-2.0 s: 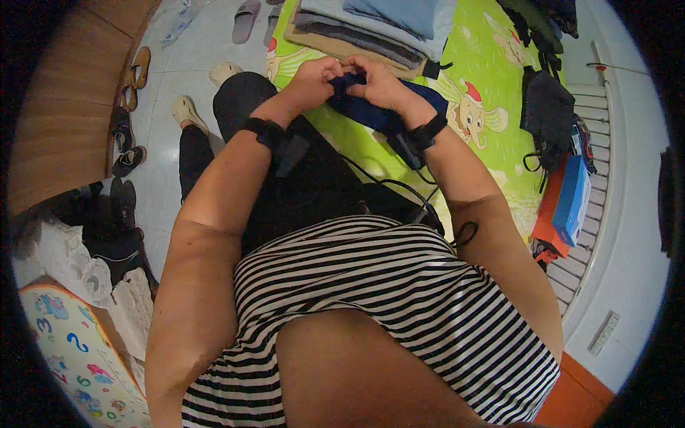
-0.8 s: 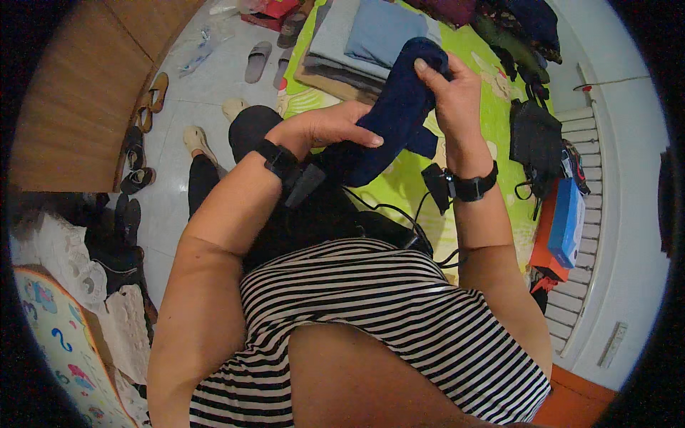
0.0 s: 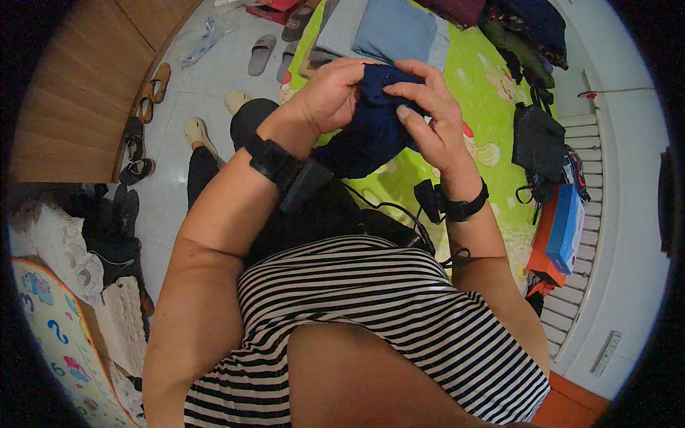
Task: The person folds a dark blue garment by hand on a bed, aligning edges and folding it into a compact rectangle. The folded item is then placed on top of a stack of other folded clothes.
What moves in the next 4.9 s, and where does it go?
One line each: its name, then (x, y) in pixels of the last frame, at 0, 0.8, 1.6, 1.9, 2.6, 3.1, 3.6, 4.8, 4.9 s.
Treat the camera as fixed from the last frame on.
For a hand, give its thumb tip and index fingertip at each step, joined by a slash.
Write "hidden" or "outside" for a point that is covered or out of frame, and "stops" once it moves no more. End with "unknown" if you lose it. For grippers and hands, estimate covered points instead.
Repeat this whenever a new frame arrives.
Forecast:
dark blue sock: (375, 124) (376, 126) (372, 122) (375, 125) (376, 125) (377, 125) (374, 128) (357, 125) (359, 125)
left hand: (373, 66)/(395, 71) (387, 92)/(400, 95) (380, 92)/(394, 95) (383, 93)/(397, 96) (385, 97)/(397, 102) (384, 101)/(395, 105) (380, 102)/(390, 107) (357, 92)/(371, 97) (358, 93)/(373, 97)
right hand: (411, 106)/(395, 92) (397, 95)/(404, 80) (402, 88)/(406, 78) (404, 89)/(404, 84) (403, 97)/(409, 90) (401, 98)/(410, 95) (400, 99)/(409, 99) (371, 90)/(369, 75) (375, 93)/(374, 81)

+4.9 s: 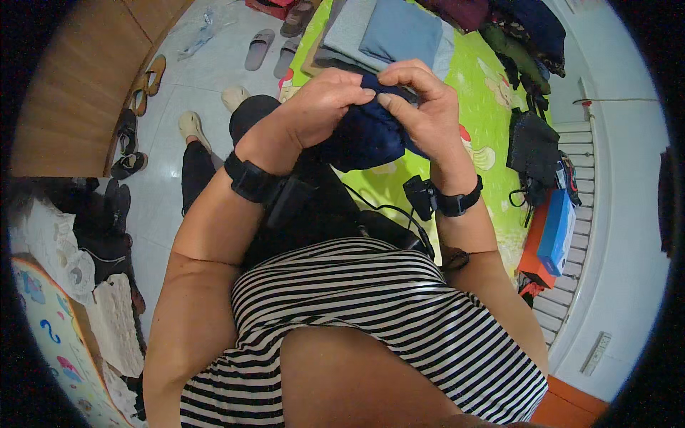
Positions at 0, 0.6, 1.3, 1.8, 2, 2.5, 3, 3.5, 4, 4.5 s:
left hand: (369, 96)/(383, 101) (378, 100)/(393, 101) (378, 104)/(387, 110) (376, 102)/(378, 110) (373, 105)/(370, 113) (370, 108)/(383, 110) (371, 111)/(387, 111) (372, 104)/(383, 99) (384, 117)/(397, 112) (371, 112)/(389, 103)
right hand: (385, 96)/(386, 85) (393, 95)/(394, 87) (395, 91)/(397, 94) (389, 101)/(395, 91) (389, 99)/(396, 96) (389, 101)/(400, 100) (429, 74)/(436, 78) (370, 112)/(375, 99) (398, 75)/(408, 66) (382, 107)/(387, 83)

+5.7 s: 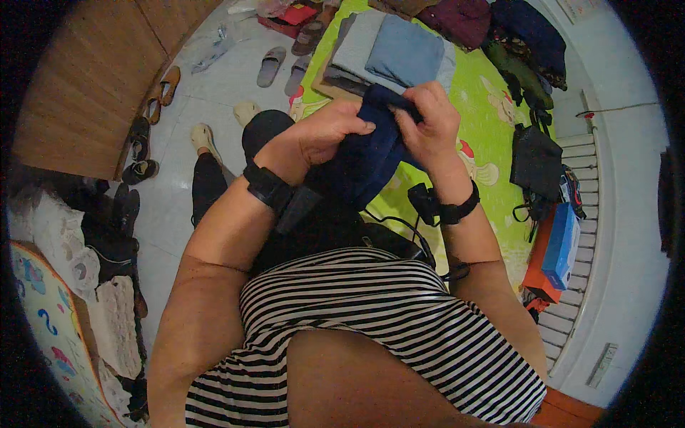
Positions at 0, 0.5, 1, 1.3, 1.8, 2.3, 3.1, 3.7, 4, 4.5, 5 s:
dark blue sock: (372, 146) (369, 137) (372, 140) (367, 134) (375, 128) (375, 119) (377, 106) (373, 95) (368, 99) (371, 110) (378, 136)
left hand: (378, 126)/(388, 126) (374, 124)/(385, 115) (372, 110)/(384, 114) (369, 122)/(379, 111) (368, 98)/(384, 107) (365, 97)/(372, 99) (357, 104)/(360, 91) (391, 126)/(361, 105) (374, 120)/(357, 108) (350, 114)/(357, 104) (366, 133)/(374, 130)
right hand: (401, 108)/(406, 97) (406, 107)/(403, 91) (402, 119)/(403, 107) (399, 125)/(398, 99) (400, 125)/(402, 112) (385, 129)/(391, 106) (386, 116)/(385, 109) (373, 109)/(387, 116) (377, 110)/(374, 114) (389, 107)/(381, 103) (386, 103)/(386, 108)

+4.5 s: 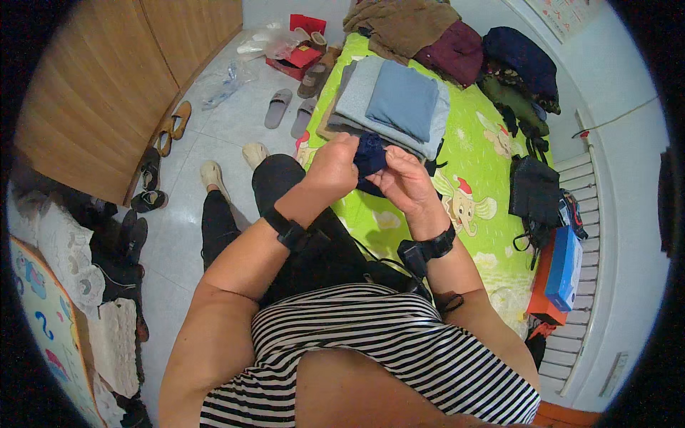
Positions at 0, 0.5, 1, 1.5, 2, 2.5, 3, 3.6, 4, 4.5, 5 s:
dark blue sock: (370, 155) (378, 179) (360, 154) (365, 154) (358, 154) (379, 153) (379, 155) (380, 164) (373, 173) (378, 177) (366, 193)
left hand: (352, 159)/(358, 150) (366, 177)/(373, 174) (353, 144)/(359, 132) (358, 139)/(363, 134) (355, 144)/(361, 139) (370, 158)/(362, 150) (363, 153)/(366, 144) (366, 161)/(371, 155) (366, 160)/(368, 152) (376, 171)/(378, 163) (366, 192)/(369, 185)
right hand: (386, 153)/(379, 149) (384, 149)/(384, 153) (381, 149)/(373, 144) (379, 159)/(380, 146) (383, 151)/(380, 151) (374, 164)/(379, 150) (374, 171)/(381, 152) (373, 176)/(378, 159) (369, 182)/(374, 164) (382, 173)/(383, 161) (371, 192)/(371, 184)

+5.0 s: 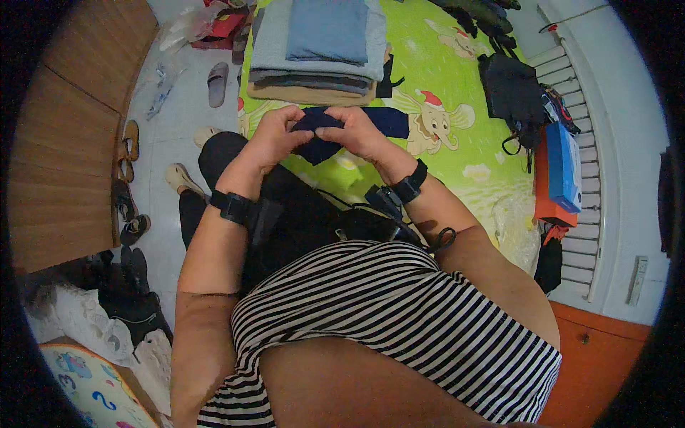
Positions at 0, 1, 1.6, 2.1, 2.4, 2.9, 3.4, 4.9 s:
dark blue sock: (316, 137) (314, 158) (314, 158) (314, 158) (314, 158) (314, 158) (314, 158) (305, 165)
dark blue sock: (369, 121) (347, 118) (339, 113) (335, 109) (330, 121) (313, 114) (355, 95) (309, 136)
left hand: (312, 137)/(312, 127) (305, 115)/(284, 104) (279, 103)/(283, 105) (265, 103)/(268, 108) (276, 103)/(275, 109) (321, 97)/(316, 101) (335, 96)/(339, 89) (283, 124)/(285, 121)
right hand: (317, 134)/(316, 126) (389, 119)/(393, 118) (404, 115)/(401, 115) (405, 106)/(403, 111) (384, 105)/(381, 107) (330, 94)/(323, 102) (347, 98)/(334, 102) (299, 166)/(302, 154)

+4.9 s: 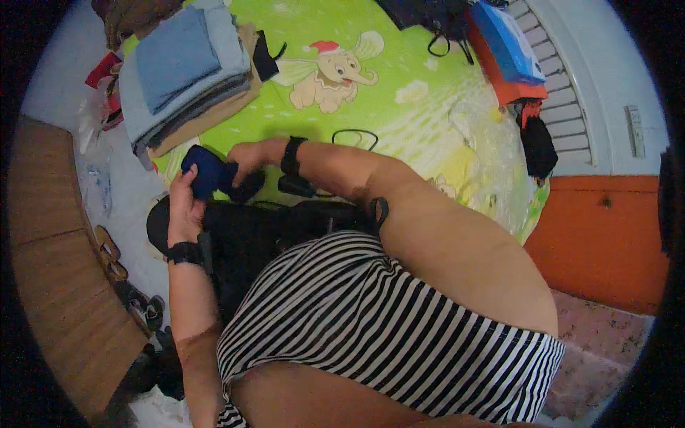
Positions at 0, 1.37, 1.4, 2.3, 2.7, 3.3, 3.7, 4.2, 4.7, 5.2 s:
dark blue sock: (244, 184) (273, 142) (275, 140) (262, 149) (191, 153) (148, 115) (148, 121) (149, 124) (159, 127) (212, 119)
dark blue sock: (208, 172) (233, 150) (237, 147) (252, 152) (182, 153) (142, 117) (144, 120) (145, 124) (155, 128) (204, 120)
stack of folded clothes: (187, 77) (187, 77) (187, 77) (187, 77) (187, 77) (184, 70) (185, 70) (187, 74) (198, 77) (246, 70)
left hand: (195, 165)/(198, 161) (224, 145)/(228, 140) (229, 142)/(233, 137) (253, 145)/(250, 142) (172, 149)/(175, 139) (134, 114)/(138, 111) (140, 112)/(142, 106) (138, 114)/(146, 109) (152, 124)/(155, 113) (197, 116)/(200, 114)
right hand: (237, 190)/(236, 176) (266, 143)/(268, 137) (265, 140)/(266, 135) (253, 142)/(247, 143) (285, 65)/(288, 68) (258, 51)/(250, 58) (253, 51)/(244, 55) (244, 61)/(244, 67) (266, 66)/(266, 73) (315, 63)/(311, 67)

